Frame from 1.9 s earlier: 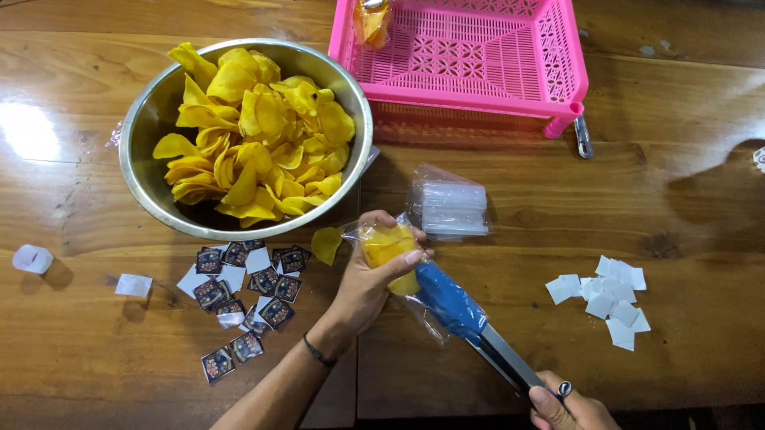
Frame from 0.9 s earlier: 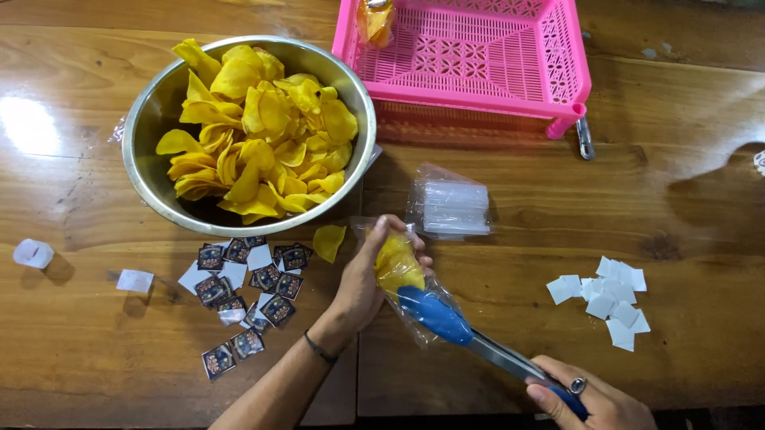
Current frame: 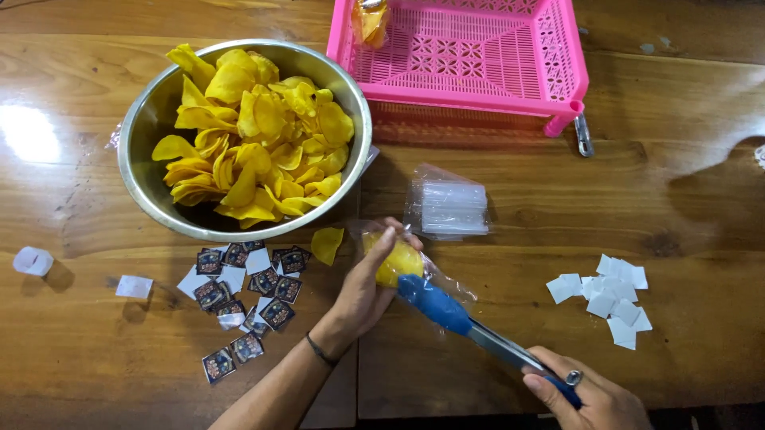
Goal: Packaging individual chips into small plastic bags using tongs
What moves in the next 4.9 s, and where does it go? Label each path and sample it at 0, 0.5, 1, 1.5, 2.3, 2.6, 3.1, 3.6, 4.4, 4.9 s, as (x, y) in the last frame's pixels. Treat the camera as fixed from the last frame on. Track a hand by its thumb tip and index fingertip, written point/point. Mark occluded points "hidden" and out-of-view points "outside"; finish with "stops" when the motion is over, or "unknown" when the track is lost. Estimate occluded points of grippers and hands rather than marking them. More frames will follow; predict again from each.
blue-tipped metal tongs: (496, 344) (512, 336) (616, 325) (521, 245) (566, 178) (563, 153) (418, 97) (426, 119) (456, 174) (575, 171)
small clear plastic bag of chips: (410, 272) (421, 276) (405, 251) (424, 267) (472, 286) (458, 267) (445, 253) (437, 247) (407, 226) (380, 204)
small bunch of yellow chips: hidden hidden hidden hidden hidden hidden hidden (269, 111) (319, 125) (422, 117)
left hand: (390, 233)/(402, 228) (424, 261)/(430, 244) (376, 222)/(389, 218) (387, 229)/(421, 230) (451, 313)/(448, 258) (455, 301)/(437, 252) (452, 296)/(430, 245) (449, 288)/(427, 243) (428, 259)/(387, 215) (401, 235)/(354, 193)
right hand: (534, 377)/(531, 349) (542, 366)/(539, 333) (653, 381)/(612, 361) (473, 299)/(480, 284) (506, 250)/(503, 219) (518, 216)/(525, 191) (397, 132)/(419, 67) (419, 144)/(438, 103) (463, 198)/(483, 169) (583, 192)/(596, 167)

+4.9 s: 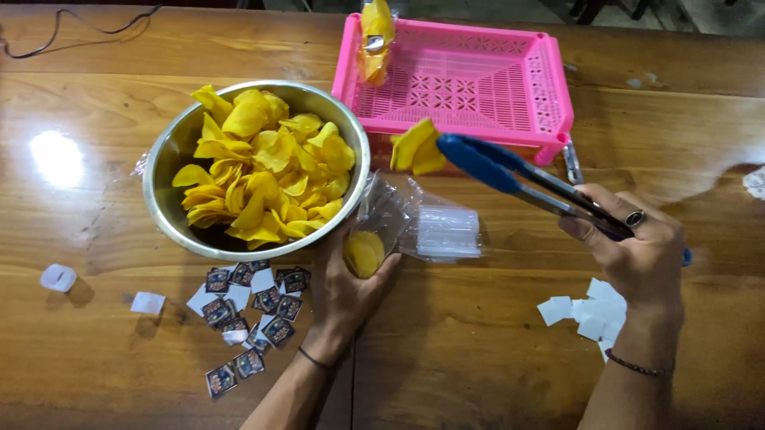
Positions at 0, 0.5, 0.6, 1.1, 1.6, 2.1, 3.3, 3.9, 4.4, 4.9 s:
blue-tipped metal tongs: (556, 197) (566, 221) (568, 220) (579, 216) (572, 219) (569, 220) (542, 239) (538, 244) (568, 239) (567, 229)
small clear plastic bag of chips: (377, 227) (381, 233) (381, 233) (381, 234) (379, 231) (379, 233) (391, 234) (390, 238) (396, 258) (378, 257)
small bunch of yellow chips: (416, 148) (425, 191) (427, 190) (436, 177) (423, 188) (420, 191) (402, 230) (389, 236) (402, 251) hidden
left hand: (396, 256)/(353, 217) (399, 259)/(357, 224) (397, 259)/(359, 224) (395, 258)/(357, 226) (395, 257)/(356, 222) (393, 258)/(358, 225) (396, 258)/(363, 222) (400, 267)/(368, 219) (416, 280)/(382, 228) (414, 282)/(373, 228)
right hand: (564, 217)/(575, 194) (580, 237)/(586, 213) (583, 239)/(592, 211) (590, 235)/(606, 207) (584, 240)/(601, 207) (577, 241)/(594, 209) (555, 256)/(565, 225) (543, 259)/(552, 228) (547, 275)/(557, 208) (548, 259)/(557, 184)

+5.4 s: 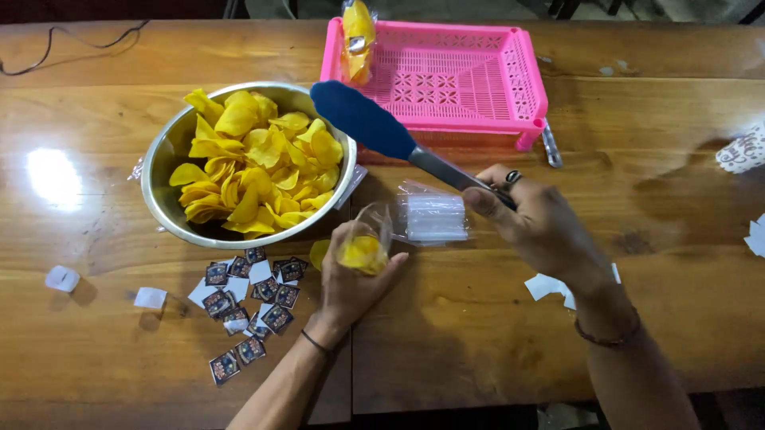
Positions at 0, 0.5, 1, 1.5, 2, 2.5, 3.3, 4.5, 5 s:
blue-tipped metal tongs: (440, 171) (386, 158) (426, 133) (415, 141) (387, 147) (433, 146) (572, 208) (526, 214) (537, 192)
small clear plastic bag of chips: (365, 241) (375, 236) (382, 238) (392, 249) (384, 243) (384, 241) (386, 238) (381, 245) (370, 239)
yellow chip: hidden hidden hidden hidden (321, 143) (314, 139) (417, 203) (367, 242) (367, 232)
left hand: (405, 258)/(368, 229) (407, 251)/(369, 234) (405, 256)/(368, 219) (420, 275)/(391, 232) (415, 266)/(389, 227) (408, 259)/(378, 225) (402, 262)/(370, 226) (404, 263)/(370, 220) (401, 258)/(369, 216)
right hand: (469, 197)/(470, 200) (391, 224)/(400, 215) (404, 203)/(413, 183) (395, 208)/(410, 185) (374, 175)/(396, 141) (437, 170)/(445, 135) (594, 218)/(604, 182) (524, 203)/(495, 199) (555, 200)/(541, 204)

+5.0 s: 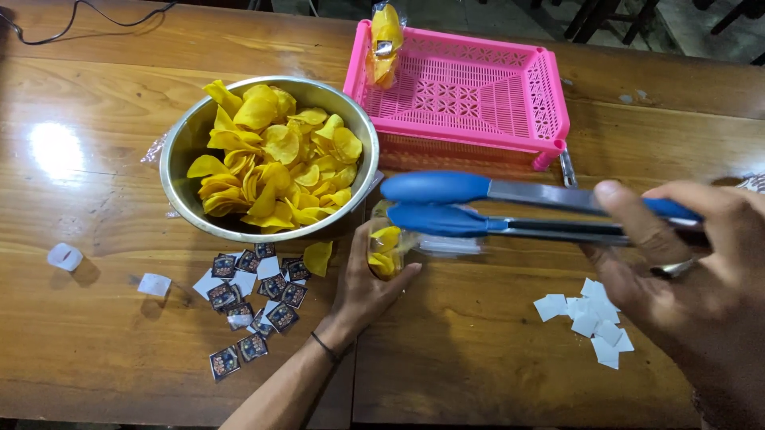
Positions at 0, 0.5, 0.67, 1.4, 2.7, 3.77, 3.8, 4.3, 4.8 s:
blue-tipped metal tongs: (574, 215) (450, 145) (413, 129) (445, 131) (598, 215) (566, 265) (564, 264) (550, 271) (575, 225)
small clear plastic bag of chips: (387, 245) (382, 241) (382, 241) (381, 238) (388, 233) (401, 252) (401, 252) (409, 258) (377, 240)
small bunch of yellow chips: hidden hidden hidden (325, 144) (432, 179) (411, 249) (409, 249) (402, 262) (371, 246)
left hand: (417, 267)/(388, 222) (415, 268)/(379, 223) (415, 268)/(383, 226) (415, 265)/(385, 224) (406, 256)/(372, 221) (402, 259)/(390, 225) (402, 257)/(393, 225) (406, 266)/(403, 230) (407, 256)/(369, 216)
right hand: (590, 225)/(580, 228) (453, 171)/(454, 107) (414, 140)/(404, 98) (443, 124)/(429, 110) (629, 244)/(623, 212) (586, 274)/(584, 266) (585, 274)/(582, 268) (562, 273)/(561, 276) (594, 257)/(585, 258)

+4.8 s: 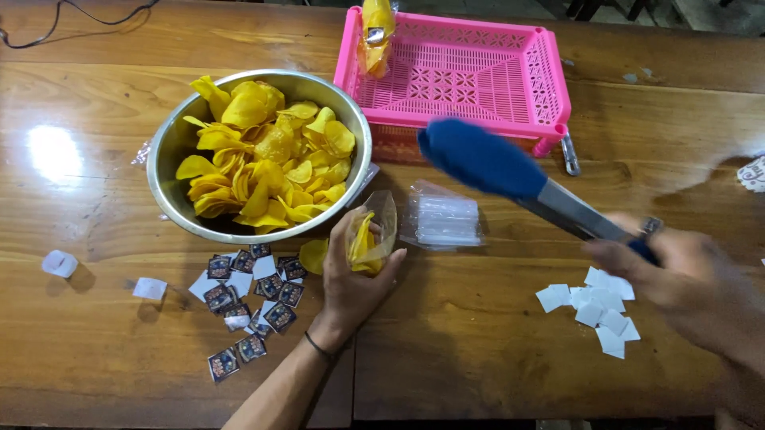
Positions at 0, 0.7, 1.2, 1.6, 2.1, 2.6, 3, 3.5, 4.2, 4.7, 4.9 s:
blue-tipped metal tongs: (574, 213) (405, 157) (401, 178) (397, 178) (415, 141) (388, 136) (402, 143) (438, 159) (422, 150) (410, 111) (401, 113)
small clear plastic bag of chips: (369, 235) (387, 258) (392, 260) (395, 265) (397, 260) (392, 251) (390, 251) (378, 242) stops
large yellow chip: hidden hidden hidden hidden hidden hidden (283, 127) (297, 124) (266, 189) stops
left hand: (401, 250)/(360, 210) (422, 272)/(393, 221) (421, 279)/(396, 248) (424, 280)/(400, 247) (427, 288)/(394, 243) (422, 280)/(386, 236) (418, 273)/(381, 234) (411, 262)/(367, 228) (412, 266)/(371, 230) stops
right hand: (593, 245)/(584, 247) (401, 233)/(400, 225) (417, 232)/(419, 235) (413, 236)/(410, 233) (408, 210)/(411, 179) (370, 143)/(411, 132) (386, 155)/(415, 141) (437, 168)/(464, 163) (409, 167)/(442, 149) (398, 146)/(392, 85) (378, 132)/(384, 104)

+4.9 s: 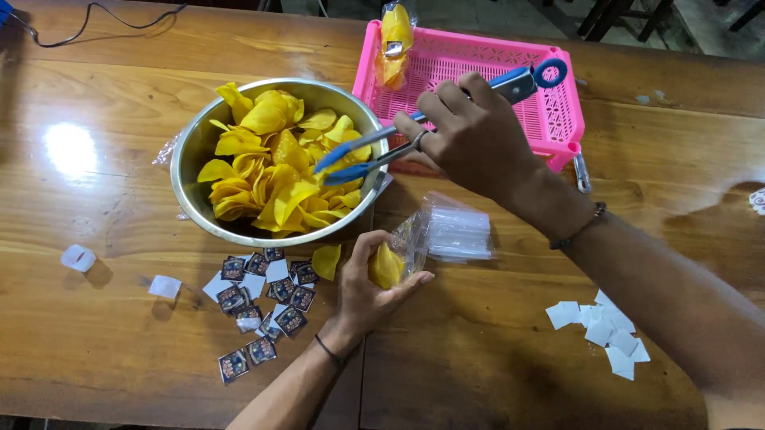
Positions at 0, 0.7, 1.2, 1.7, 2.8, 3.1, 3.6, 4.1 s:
blue-tipped metal tongs: (424, 125) (577, 231) (594, 305) (589, 315) (589, 290) (561, 302) (563, 301) (570, 308)
small yellow chip: hidden (430, 169) (419, 240) (414, 255) (398, 255) (405, 260) (398, 258) (394, 260)
right hand: (401, 143)/(408, 117) (592, 253)/(608, 224) (604, 330)/(611, 296) (597, 335)/(615, 302) (586, 313)/(622, 283) (570, 315)/(597, 292) (570, 320)/(603, 294) (573, 326)/(606, 295)

